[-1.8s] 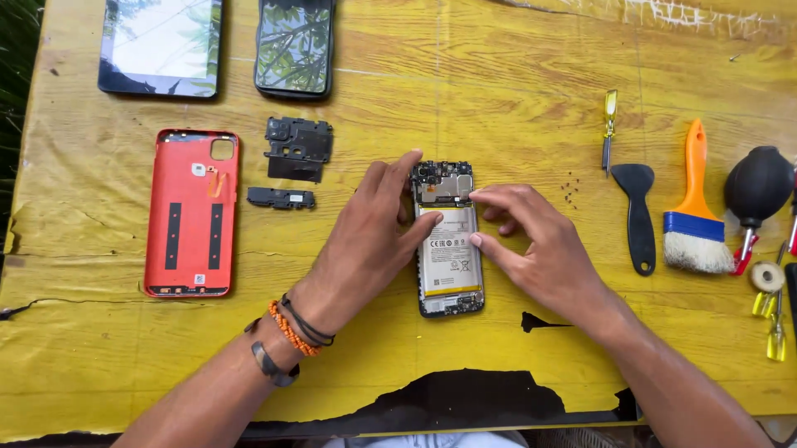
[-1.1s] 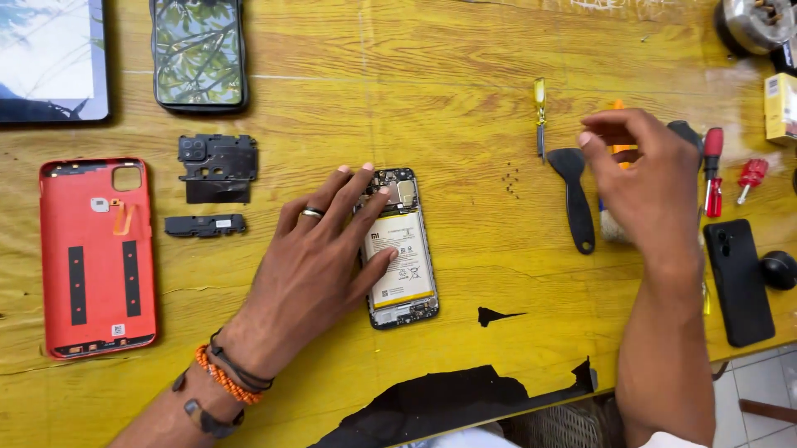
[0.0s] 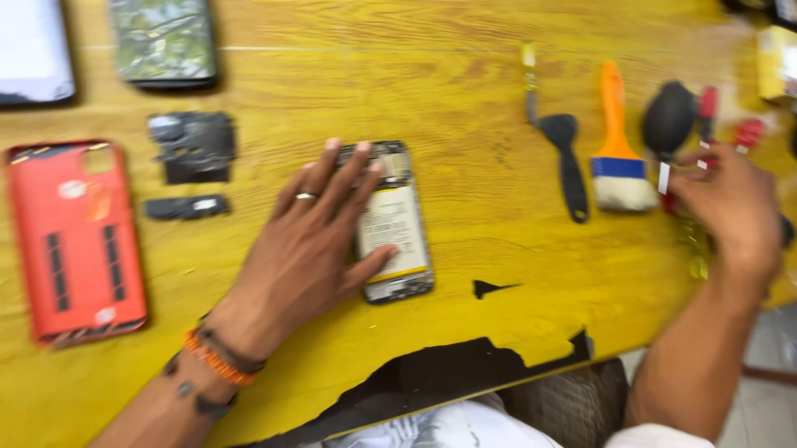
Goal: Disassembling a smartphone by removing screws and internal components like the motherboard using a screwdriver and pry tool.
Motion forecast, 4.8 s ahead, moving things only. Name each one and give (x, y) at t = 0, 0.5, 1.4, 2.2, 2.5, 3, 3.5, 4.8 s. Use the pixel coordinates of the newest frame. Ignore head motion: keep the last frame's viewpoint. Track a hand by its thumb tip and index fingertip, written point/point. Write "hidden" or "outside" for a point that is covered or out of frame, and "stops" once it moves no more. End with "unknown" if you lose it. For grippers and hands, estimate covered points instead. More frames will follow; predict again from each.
small red screwdriver: (671, 197) (615, 186) (456, 157) (443, 135) (449, 135) (441, 133) (431, 119) (484, 182)
left hand: (394, 253)/(381, 162) (394, 256)/(379, 171) (396, 249)/(380, 165) (397, 244)/(380, 160) (398, 242)/(381, 160) (397, 243)/(380, 163) (399, 245)/(382, 162) (376, 212)/(363, 143)

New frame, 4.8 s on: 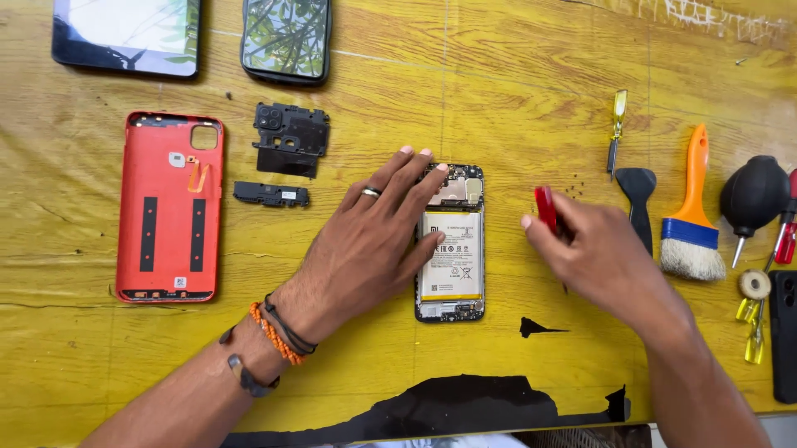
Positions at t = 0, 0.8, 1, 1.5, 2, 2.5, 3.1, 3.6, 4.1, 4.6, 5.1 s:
small red screwdriver: (552, 227) (532, 267) hidden hidden hidden (530, 264) stops
phone motherboard: (455, 188) (455, 188) (455, 188) (455, 188) (466, 193) (485, 197) (428, 168) (389, 153) (402, 177) (437, 239) (437, 261)
tiny black camera module: hidden hidden hidden hidden hidden hidden (460, 199) (445, 198) (489, 197) (525, 218) (501, 190)
left hand: (442, 236)/(446, 168) (434, 212)/(448, 157) (429, 207)/(450, 164) (439, 209)/(456, 162) (435, 199)/(463, 164) (465, 232)/(483, 175) (415, 187)/(413, 138) (362, 161)/(369, 118) (387, 192)/(382, 144) (420, 251)/(428, 206) (417, 268)/(431, 233)
right hand: (527, 225)/(542, 248) (516, 234)/(539, 240) (502, 224)/(500, 201) (490, 211)/(485, 198) (485, 211)/(496, 199) (511, 217)/(516, 198) (496, 216)/(497, 199) (450, 198)/(458, 195) (496, 197)/(500, 195) (529, 219)/(533, 216) (505, 195)/(510, 191)

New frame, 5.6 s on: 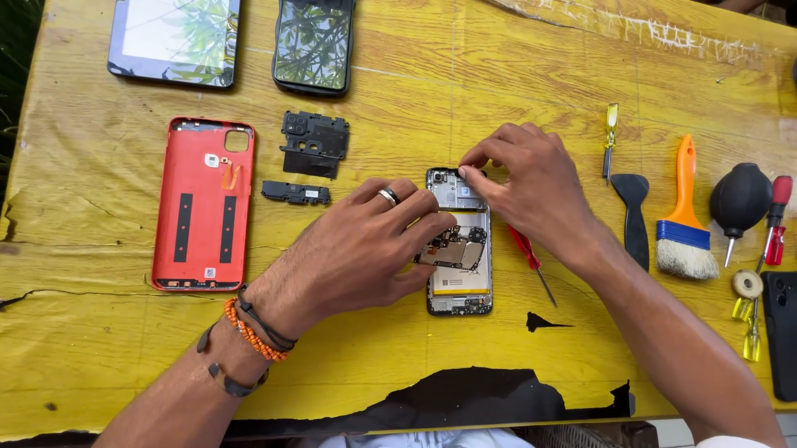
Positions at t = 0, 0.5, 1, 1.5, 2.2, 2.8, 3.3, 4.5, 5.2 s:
phone motherboard: (452, 249) (451, 232) (479, 272) (472, 281) (471, 280) (469, 278) (470, 279) (472, 290) (472, 290)
tiny black camera module: (458, 172) (442, 178) hidden hidden hidden hidden hidden (437, 209) (423, 207)
left hand: (433, 262)/(447, 219) (436, 248)/(446, 206) (415, 196)/(451, 173) (439, 163)/(440, 185) (448, 183)/(434, 183) (439, 176)/(426, 181) (440, 184)/(431, 188) (415, 205)/(419, 207) (403, 203)/(407, 204)
right hand: (464, 174)/(470, 165) (480, 208)/(474, 196) (504, 278)/(490, 247) (502, 285)/(492, 256) (500, 282)/(492, 253) (498, 280)/(490, 253) (498, 280)/(489, 252) (782, 284)/outside (777, 343)/outside

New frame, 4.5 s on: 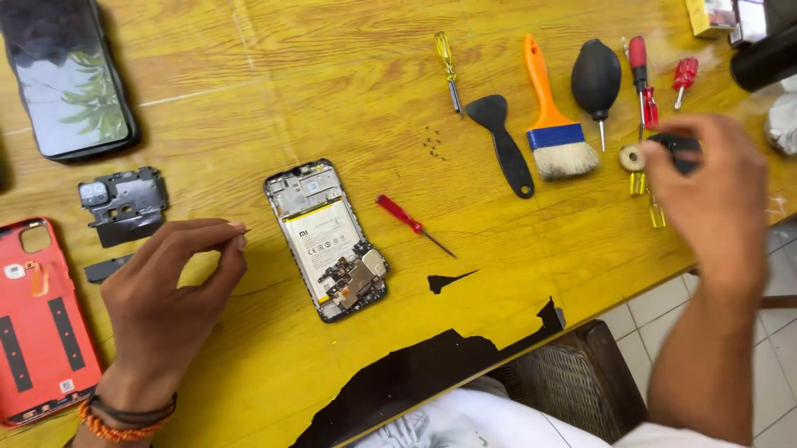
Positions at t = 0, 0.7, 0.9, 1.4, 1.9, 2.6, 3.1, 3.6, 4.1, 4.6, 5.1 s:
tiny black camera module: (245, 230) (220, 237) (224, 236) (226, 232) (229, 231) (230, 231) (230, 230) (230, 231) (229, 231) (230, 231) (237, 230)
black smartphone: (679, 152) (687, 191) (749, 185) (780, 178) (777, 183) (772, 180) (773, 183) (772, 185) (768, 192) (690, 214) (690, 214)
left hand: (232, 232)/(233, 234) (213, 237)/(212, 238) (214, 235)/(212, 238) (216, 229)/(214, 232) (216, 228)/(212, 230) (220, 226)/(215, 227) (217, 225)/(212, 226) (217, 226)/(213, 226) (218, 226)/(213, 229) (221, 228)/(215, 230) (234, 229)/(227, 226)
right hand: (637, 151)/(646, 132) (676, 199)/(703, 179) (748, 188)/(748, 166) outside/(768, 147) outside/(760, 150) outside/(756, 152) outside/(749, 150) outside/(747, 154) outside/(742, 156) (781, 155)/(730, 175) (662, 138)/(645, 127)

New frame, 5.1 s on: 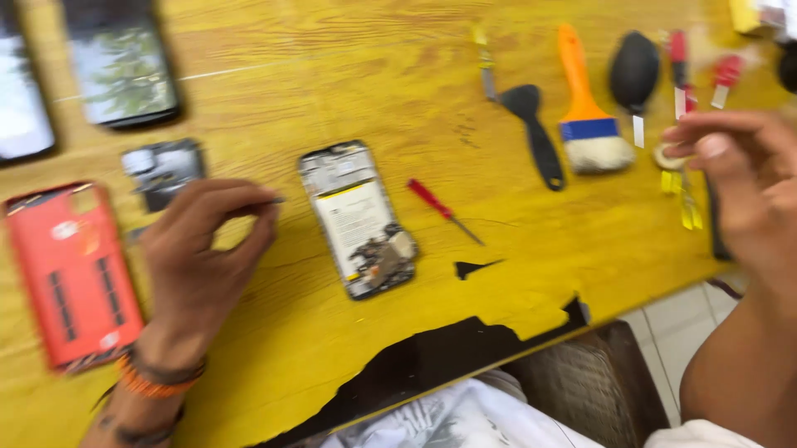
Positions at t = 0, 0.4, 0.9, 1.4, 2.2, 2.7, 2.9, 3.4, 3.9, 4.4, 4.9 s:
phone motherboard: (384, 259) (384, 259) (384, 259) (395, 246) (347, 212) (336, 205) (346, 222) (339, 246) (336, 253) (345, 251) (340, 238)
tiny black camera module: (279, 199) (287, 203) (352, 218) (426, 147) (424, 161) (415, 157) (406, 169) (411, 203) (402, 214) (398, 214) (383, 219)
left hand: (274, 199)/(268, 196) (285, 211)/(282, 198) (328, 234)/(330, 218) (380, 279)/(381, 227) (343, 221)/(334, 174) (346, 220)/(311, 147) (343, 229)/(339, 211) (321, 247)/(346, 231) (348, 246)/(320, 235) (369, 271)/(335, 235) (345, 239)/(344, 203)
right hand: (711, 132)/(693, 121) (387, 199)/(380, 188) (367, 226)/(366, 210) (432, 151)/(440, 141) (431, 157)/(421, 152) (421, 169)/(421, 147) (419, 186)/(413, 171) (420, 223)/(415, 194) (416, 227)/(410, 209) (409, 225)/(403, 203) (387, 230)/(390, 211)

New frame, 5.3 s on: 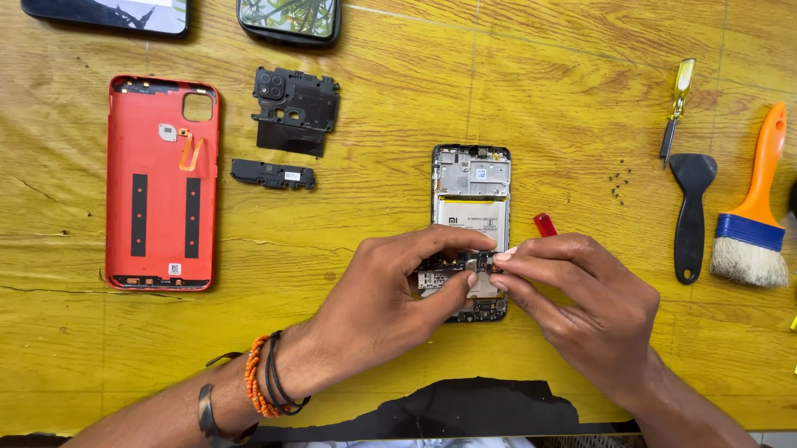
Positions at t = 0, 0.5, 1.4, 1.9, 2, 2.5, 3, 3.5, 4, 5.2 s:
left hand: (469, 274)/(490, 244) (471, 269)/(486, 251) (478, 274)/(486, 268) (475, 275)/(497, 261) (480, 277)/(498, 261) (494, 289)/(500, 265) (466, 272)/(481, 262) (468, 274)/(479, 262) (467, 275)/(474, 261) (460, 273)/(469, 261)
right hand: (493, 277)/(502, 264) (489, 277)/(496, 268) (491, 289)/(505, 268) (490, 287)/(508, 261) (490, 287)/(507, 262) (484, 292)/(501, 262) (497, 283)/(513, 266) (495, 283)/(511, 268) (501, 288)/(513, 274) (508, 299)/(524, 280)

